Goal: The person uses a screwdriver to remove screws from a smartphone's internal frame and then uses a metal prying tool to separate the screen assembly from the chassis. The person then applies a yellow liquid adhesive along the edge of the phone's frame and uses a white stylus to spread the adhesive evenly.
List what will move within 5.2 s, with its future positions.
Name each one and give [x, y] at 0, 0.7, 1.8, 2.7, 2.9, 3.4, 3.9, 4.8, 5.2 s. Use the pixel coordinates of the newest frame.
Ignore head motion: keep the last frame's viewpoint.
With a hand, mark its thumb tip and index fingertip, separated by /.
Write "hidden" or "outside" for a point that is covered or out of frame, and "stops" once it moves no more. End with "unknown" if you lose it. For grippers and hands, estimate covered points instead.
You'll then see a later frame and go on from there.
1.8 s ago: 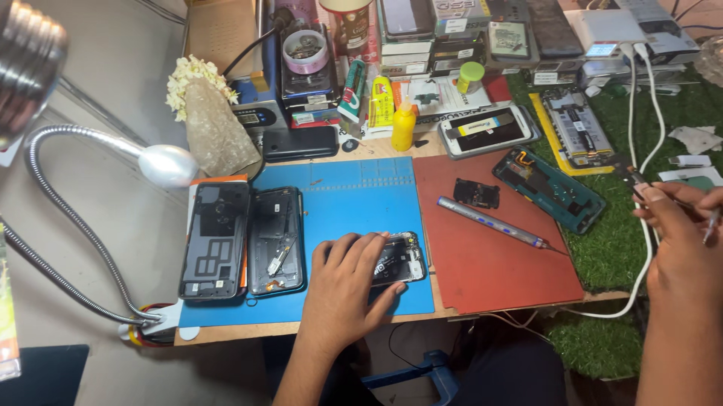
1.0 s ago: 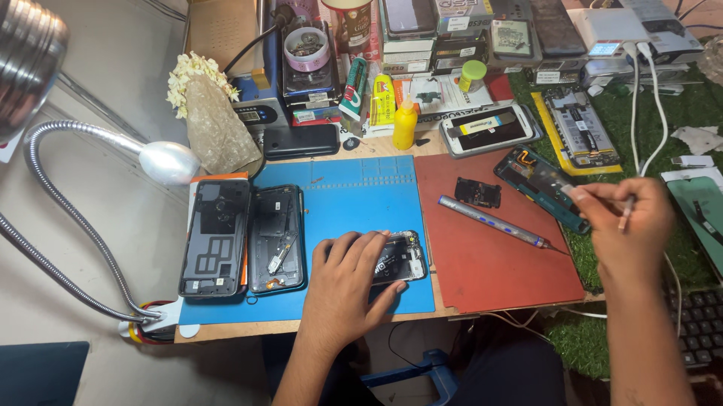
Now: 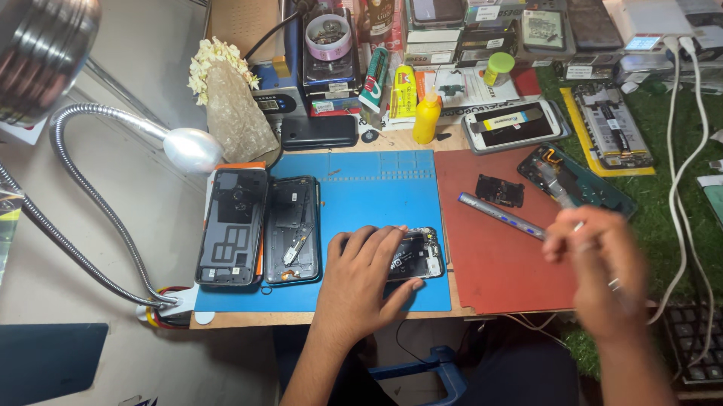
opened smartphone with exposed battery: [407, 255] [397, 257] [403, 263] [355, 265] [355, 264] [386, 265] [384, 263] [391, 248] [409, 289]
metal prying tool: [596, 255] [500, 260] [500, 267] stops
left hand: [423, 283]/[398, 227] [374, 265]/[355, 228] [423, 292]/[393, 224] [368, 302]/[329, 248] [364, 304]/[330, 247] [378, 303]/[333, 249] [379, 302]/[331, 249] [368, 307]/[303, 252] [392, 300]/[394, 275]
right hand: [584, 234]/[565, 227] [514, 280]/[493, 260] [444, 294]/[446, 249] [364, 293]/[363, 278] [368, 293]/[365, 278] [410, 297]/[393, 242] [418, 289]/[405, 249] [423, 266]/[420, 251] [440, 326]/[427, 298]

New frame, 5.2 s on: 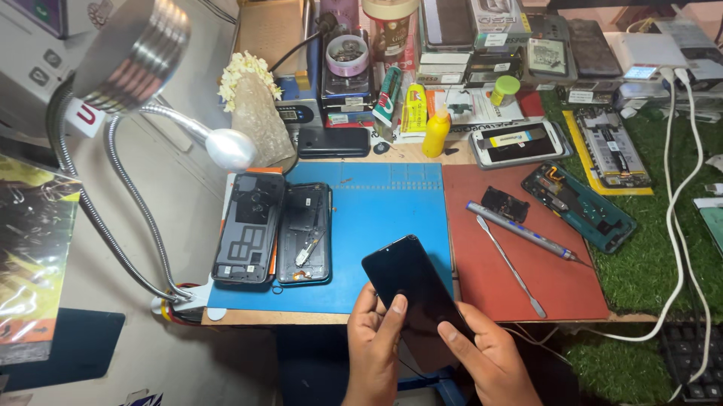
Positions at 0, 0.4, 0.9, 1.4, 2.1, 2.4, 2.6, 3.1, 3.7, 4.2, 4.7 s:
opened smartphone with exposed battery: [416, 291] [405, 305] [399, 334] [419, 366] [430, 376] [436, 379] [439, 381] [443, 396] outside stops
left hand: [399, 300]/[402, 276] [388, 296]/[398, 281] [370, 316]/[396, 316] [416, 364]/[452, 342] [422, 357]/[461, 347] [425, 358]/[462, 354] [426, 358]/[466, 356] [400, 362]/[481, 365] [432, 392]/[487, 387] outside/[464, 386] outside/[462, 382]
right hand: [445, 327]/[432, 301] [434, 336]/[434, 312] [434, 374]/[436, 333] [443, 343]/[425, 331] [457, 357]/[454, 351] [463, 361]/[461, 356] [466, 362]/[463, 356] [466, 367]/[462, 366] [473, 376]/[467, 374] [475, 385]/[468, 379] [475, 382]/[468, 379]

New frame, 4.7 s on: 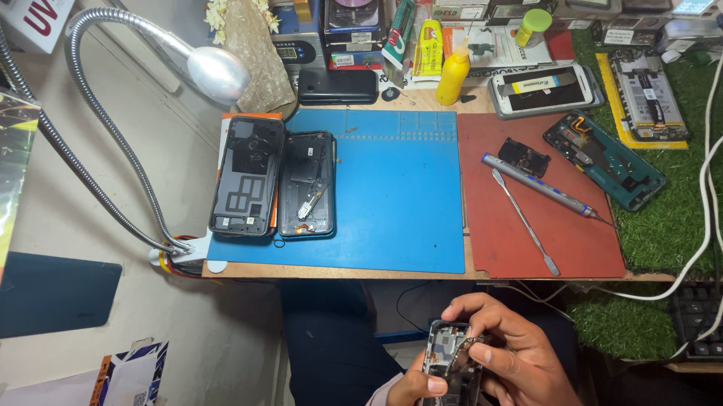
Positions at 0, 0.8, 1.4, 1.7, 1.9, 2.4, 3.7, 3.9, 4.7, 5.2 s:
opened smartphone with exposed battery: [452, 372] [450, 374] [453, 376] [455, 375] [456, 377] [451, 374] [429, 340] [429, 340] [425, 341] [426, 330]
left hand: [432, 376]/[463, 341] [427, 371]/[462, 345] [432, 365]/[473, 342] [435, 371]/[491, 352] [432, 376]/[482, 347] [424, 365]/[463, 347] [393, 303]/[424, 287] [393, 302]/[426, 287] [396, 306]/[422, 297] [390, 300]/[416, 282]
right hand: [480, 342]/[472, 339] [459, 349]/[461, 335] [461, 351]/[471, 337] [463, 349]/[477, 333] [475, 345]/[467, 323] [475, 343]/[465, 322] [466, 368]/[457, 342] [465, 367]/[457, 343] [459, 367]/[453, 344] [469, 355]/[459, 335]

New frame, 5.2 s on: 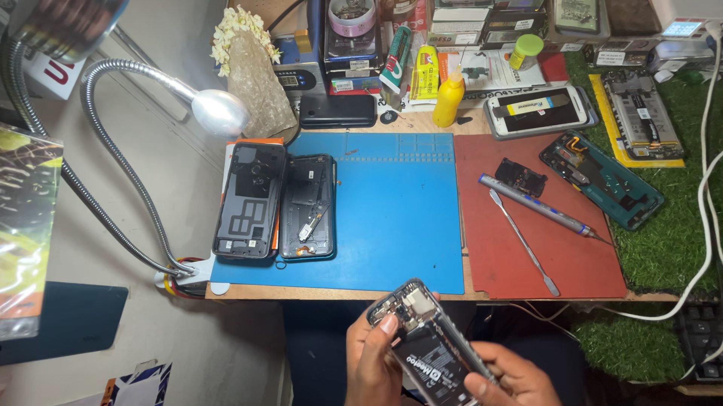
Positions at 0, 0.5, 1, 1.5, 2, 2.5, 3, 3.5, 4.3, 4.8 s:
opened smartphone with exposed battery: [429, 347] [424, 248] [403, 222] [407, 218] stops
silver and blue screwdriver: [539, 206] [539, 206] [539, 206] [539, 206] [539, 206] [539, 206] [539, 206] [536, 204] outside outside
left hand: [392, 317]/[418, 299] [371, 250]/[380, 228] [357, 225]/[369, 207] [373, 227]/[358, 198] [408, 241]/[361, 206] [430, 234]/[368, 208] [427, 237]/[365, 205] [427, 243]/[386, 221] [436, 255]/[411, 230] [436, 257]/[410, 232]
right hand: [474, 373]/[463, 351] [454, 286]/[462, 218] [431, 255]/[442, 192] [432, 250]/[444, 201] [432, 249]/[441, 208] [440, 248]/[441, 209] [470, 229]/[479, 195] [552, 221]/[557, 207] outside [716, 187]/outside

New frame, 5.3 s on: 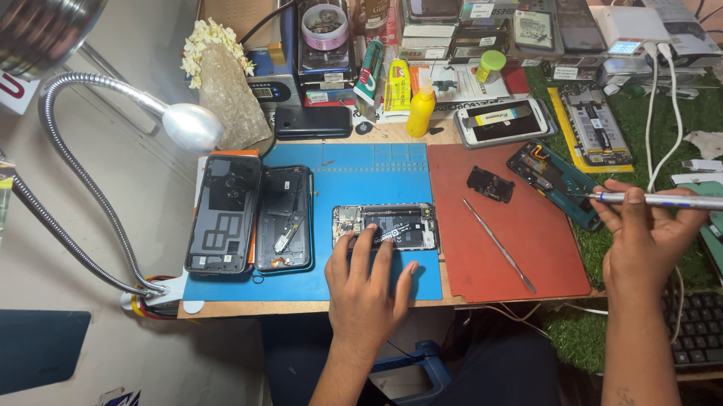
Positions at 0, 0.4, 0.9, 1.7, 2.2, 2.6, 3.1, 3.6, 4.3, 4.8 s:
opened smartphone with exposed battery: [385, 228] [386, 228] [387, 229] [365, 233] stops
silver and blue screwdriver: [664, 200] [665, 202] [576, 202] [345, 205] [336, 214] [337, 215] [316, 223] [317, 222] [322, 221] [323, 225]
left hand: [414, 266]/[387, 243] [414, 267]/[387, 244] [403, 286]/[383, 262] [391, 291]/[373, 261] [390, 290]/[373, 261] [389, 291]/[373, 262] [384, 288]/[370, 264] [382, 288]/[370, 273] stops
right hand: [631, 194]/[663, 193] [653, 193]/[664, 192] [566, 198]/[541, 190] [360, 227]/[365, 190] [354, 235]/[355, 197] [352, 235]/[353, 199] [340, 240]/[335, 221] [338, 240]/[334, 218] [339, 241]/[336, 223] [338, 244]/[334, 229]

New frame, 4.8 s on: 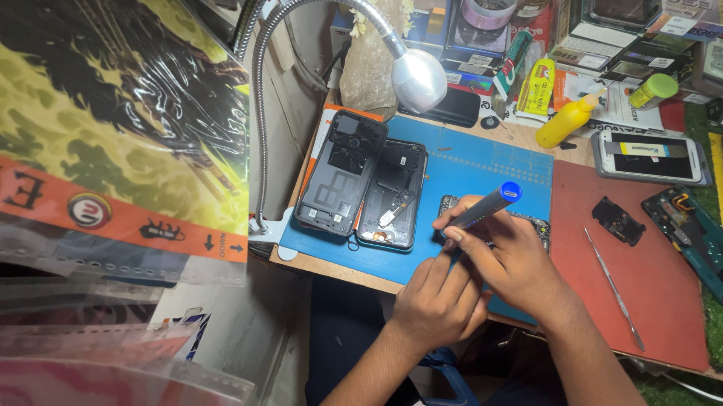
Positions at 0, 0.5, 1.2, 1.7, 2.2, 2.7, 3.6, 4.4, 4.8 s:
opened smartphone with exposed battery: [474, 226] [479, 225] [495, 235] [495, 235] [495, 235] [495, 235] [488, 217] [529, 230] [509, 299]
silver and blue screwdriver: [481, 211] [481, 210] [692, 281] [685, 269] [681, 282] [708, 285] stops
left hand: [484, 288]/[468, 270] [486, 290]/[470, 268] [491, 294]/[478, 263] [490, 293]/[479, 264] [491, 292]/[481, 264] [496, 294]/[488, 273] [411, 385]/[400, 369] [479, 316]/[461, 274] [515, 295]/[530, 293]
right hand: [455, 233]/[452, 216] [457, 235]/[450, 213] [683, 305]/[706, 306] [680, 298]/[701, 306] [686, 307]/[701, 303] [606, 279]/[626, 260] [501, 240]/[508, 213] [553, 244]/[523, 228] [535, 321]/[509, 288]

